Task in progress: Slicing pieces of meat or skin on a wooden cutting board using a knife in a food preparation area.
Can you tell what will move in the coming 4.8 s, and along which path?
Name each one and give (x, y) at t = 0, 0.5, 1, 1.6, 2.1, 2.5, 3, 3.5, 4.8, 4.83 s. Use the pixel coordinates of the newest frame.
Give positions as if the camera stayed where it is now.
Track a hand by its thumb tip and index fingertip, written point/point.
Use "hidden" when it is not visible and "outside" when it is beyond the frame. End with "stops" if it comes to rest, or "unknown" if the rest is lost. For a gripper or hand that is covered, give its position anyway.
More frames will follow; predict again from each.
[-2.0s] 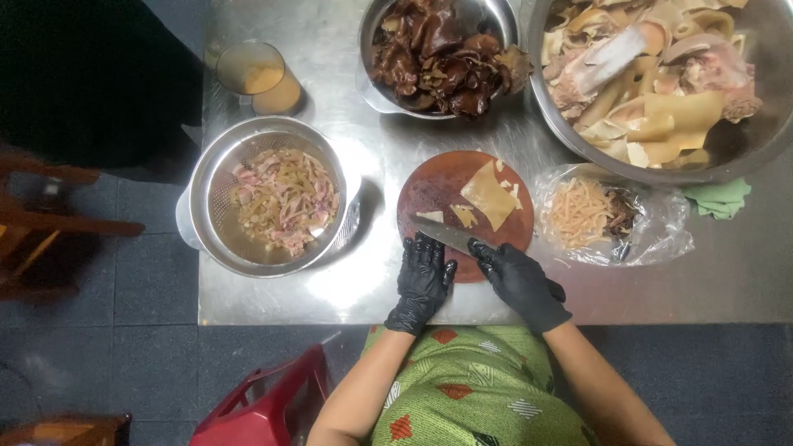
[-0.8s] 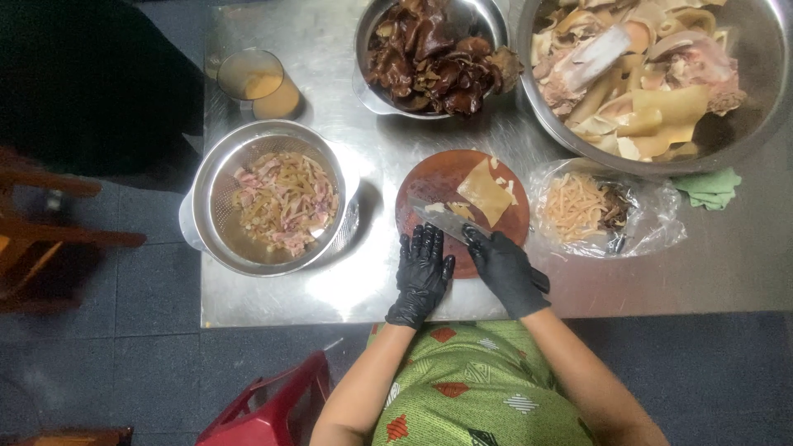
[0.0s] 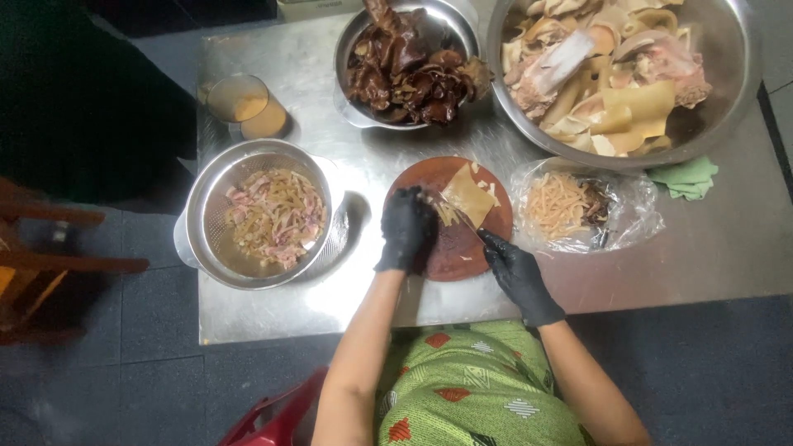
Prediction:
kitchen knife: (471, 227) (528, 224) (526, 227) (436, 222) (433, 222) (432, 222) (430, 218) (432, 221) (441, 220) (440, 220)
left hand: (438, 206)/(431, 193) (452, 187)/(446, 185) (449, 171)/(442, 167) (421, 224)/(418, 218) (428, 224)/(424, 223) (449, 234)/(447, 223) (419, 218)/(414, 214) (422, 216)/(419, 214) (399, 213)/(390, 220) (403, 214)/(396, 219)
right hand: (485, 250)/(477, 232) (541, 262)/(539, 237) (538, 261)/(536, 237) (447, 247)/(444, 223) (442, 253)/(447, 240) (446, 243)/(450, 234) (444, 242)/(448, 226) (444, 242)/(445, 230) (459, 239)/(452, 222) (458, 239)/(452, 222)

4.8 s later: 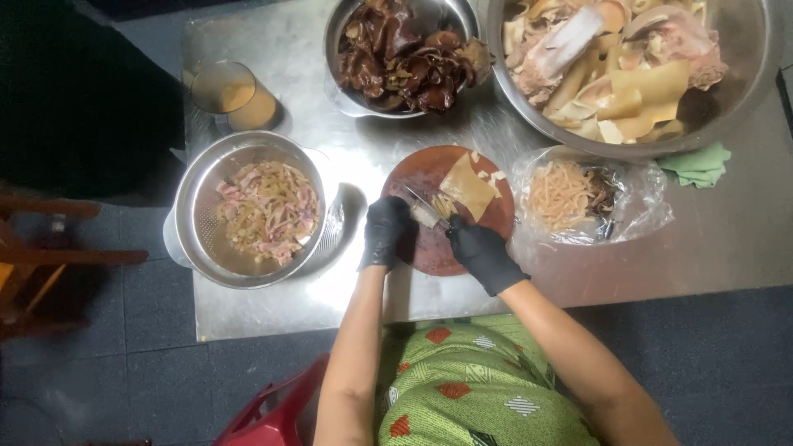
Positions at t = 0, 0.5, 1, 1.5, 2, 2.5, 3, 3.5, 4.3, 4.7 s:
kitchen knife: (439, 216) (437, 215) (438, 215) (430, 206) (430, 207) (431, 211) (420, 208) (426, 212) (419, 212) (411, 209)
left hand: (400, 210)/(393, 216) (424, 213)/(422, 209) (430, 209)/(423, 199) (426, 210)/(424, 201) (414, 213)/(413, 209) (416, 203)/(414, 197) (422, 216)/(419, 210) (407, 214)/(406, 206) stops
right hand: (456, 235)/(451, 218) (450, 232)/(453, 217) (452, 238)/(452, 224) (440, 225)/(444, 214) (440, 227)/(444, 215) (440, 233)/(443, 226) (430, 225)/(432, 217) (438, 236)/(442, 219) (429, 235)/(433, 224) (425, 232)/(425, 218)

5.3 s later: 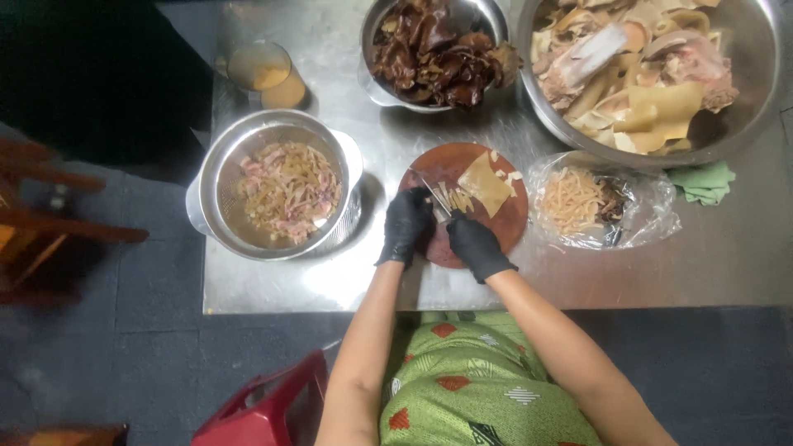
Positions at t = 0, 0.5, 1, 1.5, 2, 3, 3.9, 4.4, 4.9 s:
kitchen knife: (444, 208) (443, 210) (443, 207) (443, 206) (428, 216) (429, 220) (428, 219) (427, 204) (430, 205)
left hand: (433, 203)/(432, 191) (450, 227)/(449, 218) (441, 211)/(445, 208) (433, 215)/(434, 209) (421, 207)/(416, 207) (438, 135)/(423, 109) (456, 165)/(451, 128) (403, 185)/(390, 159) (432, 224)/(421, 222)
right hand: (451, 232)/(454, 221) (453, 233)/(453, 221) (450, 231)/(453, 222) (450, 229)/(451, 218) (439, 226)/(439, 216) (437, 233)/(439, 227) (442, 235)/(443, 223) (433, 228)/(438, 224) (432, 230)/(436, 223)

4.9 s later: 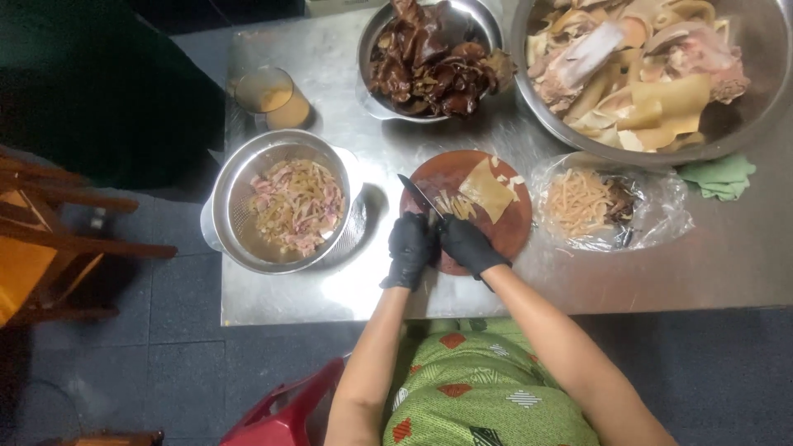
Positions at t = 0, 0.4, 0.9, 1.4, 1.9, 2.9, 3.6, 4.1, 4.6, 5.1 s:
kitchen knife: (434, 211) (469, 197) (488, 221) (488, 222) (480, 248) (440, 218) (547, 254) (557, 246) (529, 240) (450, 231)
bunch of thin pork skin strips: (455, 207) (455, 207) (462, 209) (458, 214) (394, 213) (265, 210) hidden hidden hidden hidden
large tan sheet of pork skin: (487, 190) (487, 190) (487, 190) (487, 190) (487, 190) (487, 190) (487, 190) (487, 190) (477, 190) (444, 232)
left hand: (438, 229)/(427, 227) (421, 211)/(420, 189) (449, 192)/(442, 185) (453, 196)/(447, 199) (464, 213)/(453, 190) (223, 188)/(220, 182) (480, 259)/(477, 256) (462, 179)/(458, 166) (480, 187)/(472, 170) (436, 241)/(417, 221)
right hand: (436, 235)/(440, 228) (474, 236)/(473, 228) (489, 249)/(489, 245) (492, 247)/(488, 250) (471, 263)/(468, 264) (437, 242)/(444, 258) (538, 273)/(534, 278) (544, 261)/(542, 271) (525, 265)/(523, 263) (464, 258)/(468, 233)

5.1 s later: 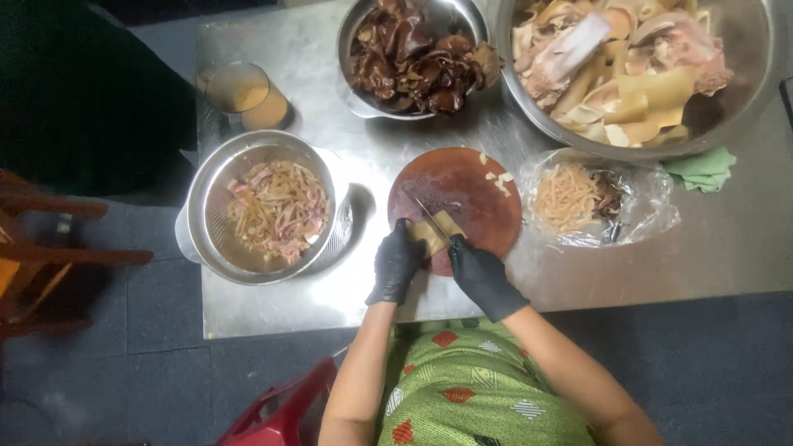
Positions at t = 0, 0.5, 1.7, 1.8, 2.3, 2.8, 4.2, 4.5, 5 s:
kitchen knife: (440, 230) (435, 222) (467, 199) (464, 206) (464, 223) (446, 222) (445, 217) (444, 224) (436, 214)
left hand: (426, 242)/(406, 222) (427, 235)/(426, 233) (417, 235)/(411, 213) (437, 238)/(422, 218) (436, 232)/(433, 222) (433, 227)/(432, 221) (433, 226)/(430, 215) (434, 228)/(433, 218) (441, 229)/(443, 222)
right hand: (454, 258)/(458, 232) (444, 245)/(450, 232) (476, 226)/(485, 210) (473, 235)/(481, 220) (470, 254)/(478, 230) (457, 251)/(455, 228) (454, 237)/(458, 226) (451, 251)/(458, 227) (449, 237)/(455, 223)

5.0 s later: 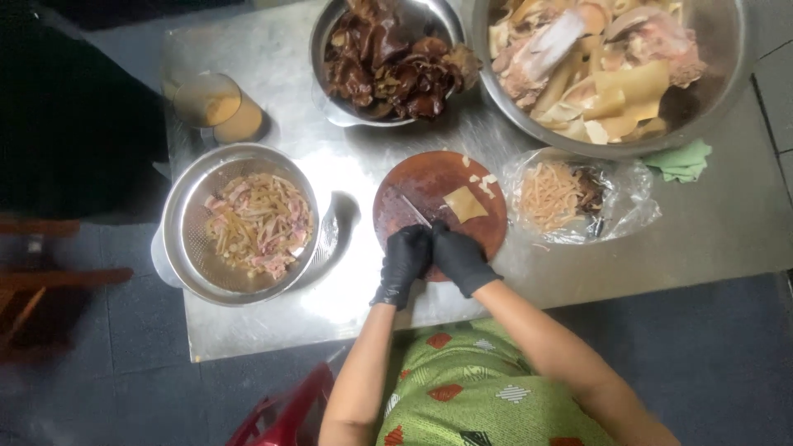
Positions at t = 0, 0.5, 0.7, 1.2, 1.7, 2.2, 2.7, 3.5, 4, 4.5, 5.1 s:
kitchen knife: (424, 221) (438, 211) (432, 218) (435, 227) (431, 224) (432, 218) (431, 227) (426, 214) (432, 224) (430, 229) (423, 224)
left hand: (430, 236)/(432, 229) (414, 242)/(402, 221) (421, 234)/(417, 224) (422, 229)/(419, 220) (422, 232)/(422, 221) (417, 236)/(412, 224) (419, 229)/(418, 217) (410, 232)/(406, 219) (414, 227)/(412, 220) (420, 228)/(417, 219) (419, 235)/(417, 226)

